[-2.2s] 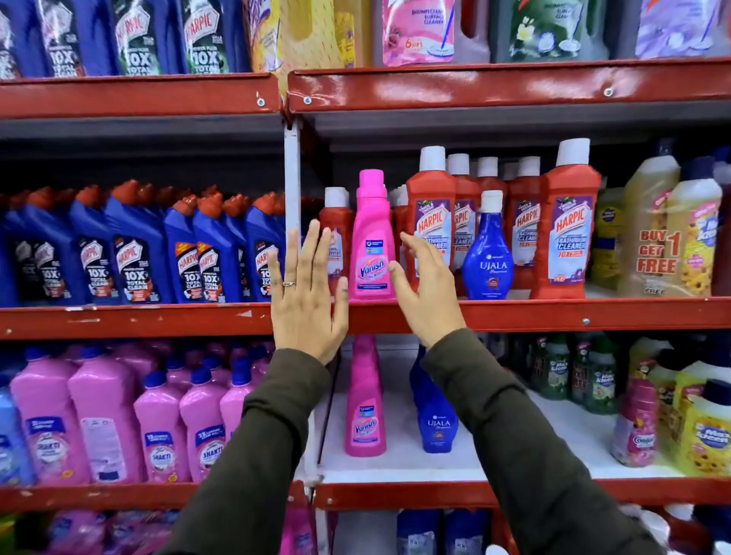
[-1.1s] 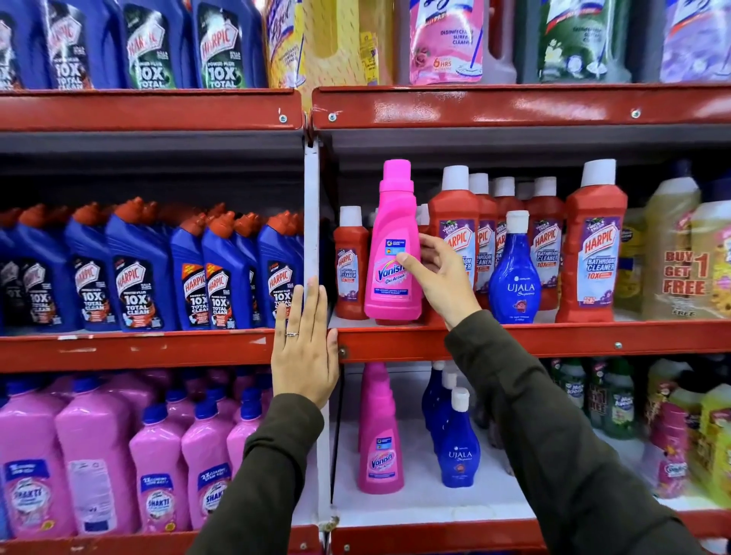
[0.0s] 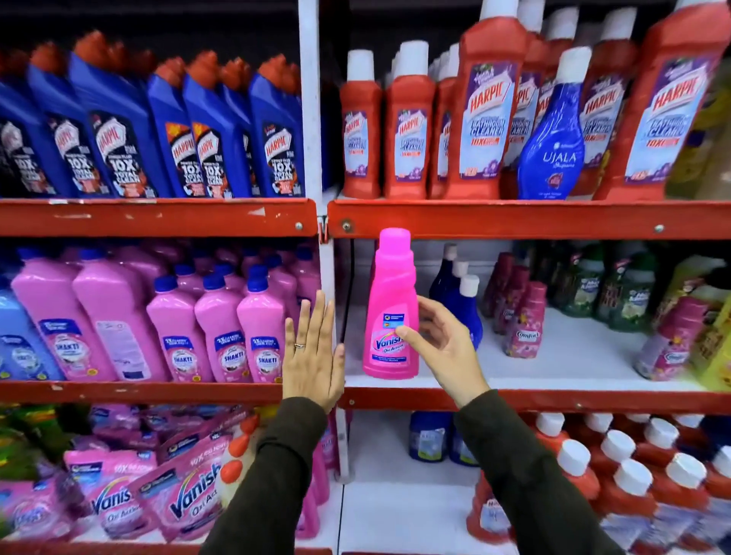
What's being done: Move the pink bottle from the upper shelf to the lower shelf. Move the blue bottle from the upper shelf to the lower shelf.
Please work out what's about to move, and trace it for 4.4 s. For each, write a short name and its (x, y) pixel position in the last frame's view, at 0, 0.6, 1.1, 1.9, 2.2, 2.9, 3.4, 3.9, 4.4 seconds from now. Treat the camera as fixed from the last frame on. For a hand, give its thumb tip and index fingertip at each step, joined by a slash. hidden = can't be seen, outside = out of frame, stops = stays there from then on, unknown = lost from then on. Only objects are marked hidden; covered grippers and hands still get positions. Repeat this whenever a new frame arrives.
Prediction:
pink Vanish bottle: (392, 311) (378, 330) (386, 334) (397, 336) stops
blue Ujala bottle: (555, 140) (555, 140) (555, 140) (555, 140) (555, 140) (555, 145) (562, 129) (582, 133) (512, 287)
left hand: (334, 341)/(323, 296) (341, 361)/(320, 328) (343, 361)/(322, 328) (370, 346)/(343, 309) (413, 277)/(392, 231) (433, 208)/(420, 157) (432, 209)/(419, 159) (432, 210)/(420, 162) (425, 291)/(412, 244)
right hand: (400, 330)/(407, 301) (384, 349)/(394, 321) (394, 351)/(403, 326) (443, 336)/(456, 310) (503, 287)/(526, 253) (563, 150)/(572, 126) (572, 128)/(584, 105) (592, 140)/(605, 107) (523, 294)/(524, 264)

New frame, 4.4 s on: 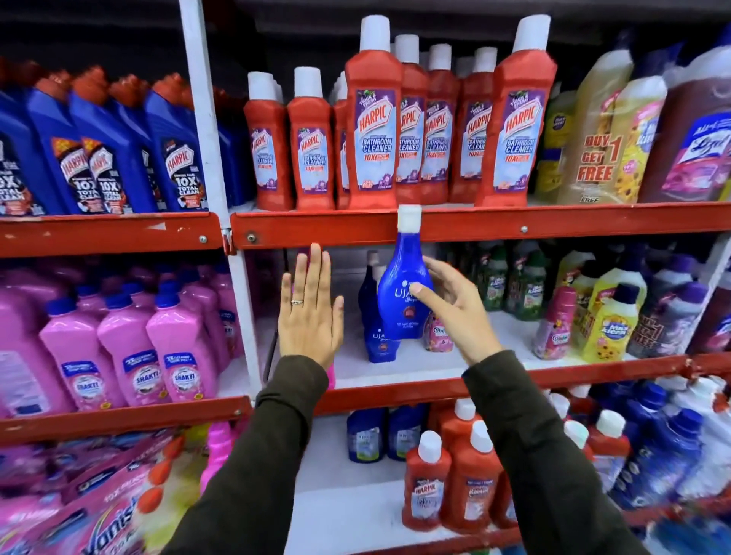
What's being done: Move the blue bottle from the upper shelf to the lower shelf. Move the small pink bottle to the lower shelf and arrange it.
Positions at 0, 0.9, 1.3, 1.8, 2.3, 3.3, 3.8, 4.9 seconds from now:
blue Ujala bottle: (404, 285) (385, 342) (387, 341) (402, 337) stops
small pink Comfort bottle: (555, 325) (555, 325) (555, 325) (555, 325) (558, 321) (465, 333) (454, 337) (456, 337)
left hand: (334, 295)/(316, 251) (332, 372)/(309, 337) (332, 373)/(308, 338) (397, 361)/(377, 324) (405, 368)/(391, 332) (405, 367)/(390, 332) (404, 368)/(390, 331) (450, 337)/(439, 334)
right hand: (415, 291)/(417, 265) (393, 349)/(395, 326) (395, 350)/(397, 327) (460, 348)/(464, 327) (549, 321)/(588, 310) (454, 326)/(476, 316) (443, 332)/(465, 319) (475, 340)/(457, 341)

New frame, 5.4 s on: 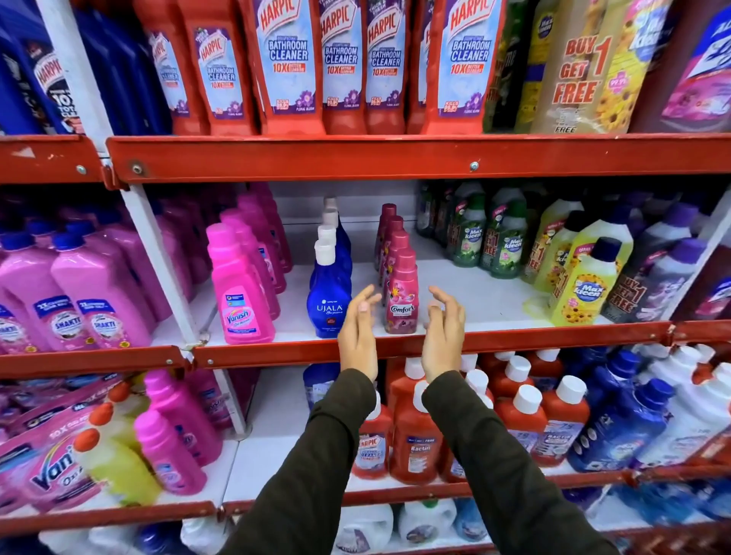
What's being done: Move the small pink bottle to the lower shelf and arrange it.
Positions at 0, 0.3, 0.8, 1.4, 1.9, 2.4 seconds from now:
left hand: (364, 302)/(372, 289) (298, 307)/(289, 285) (310, 288)/(314, 289) (300, 298)/(293, 279) (201, 293)/(219, 295) (211, 299)/(238, 302)
right hand: (438, 305)/(430, 290) (376, 307)/(365, 289) (347, 309)/(342, 293) (355, 307)/(353, 285) (268, 313)/(257, 306) (262, 309)/(260, 309)

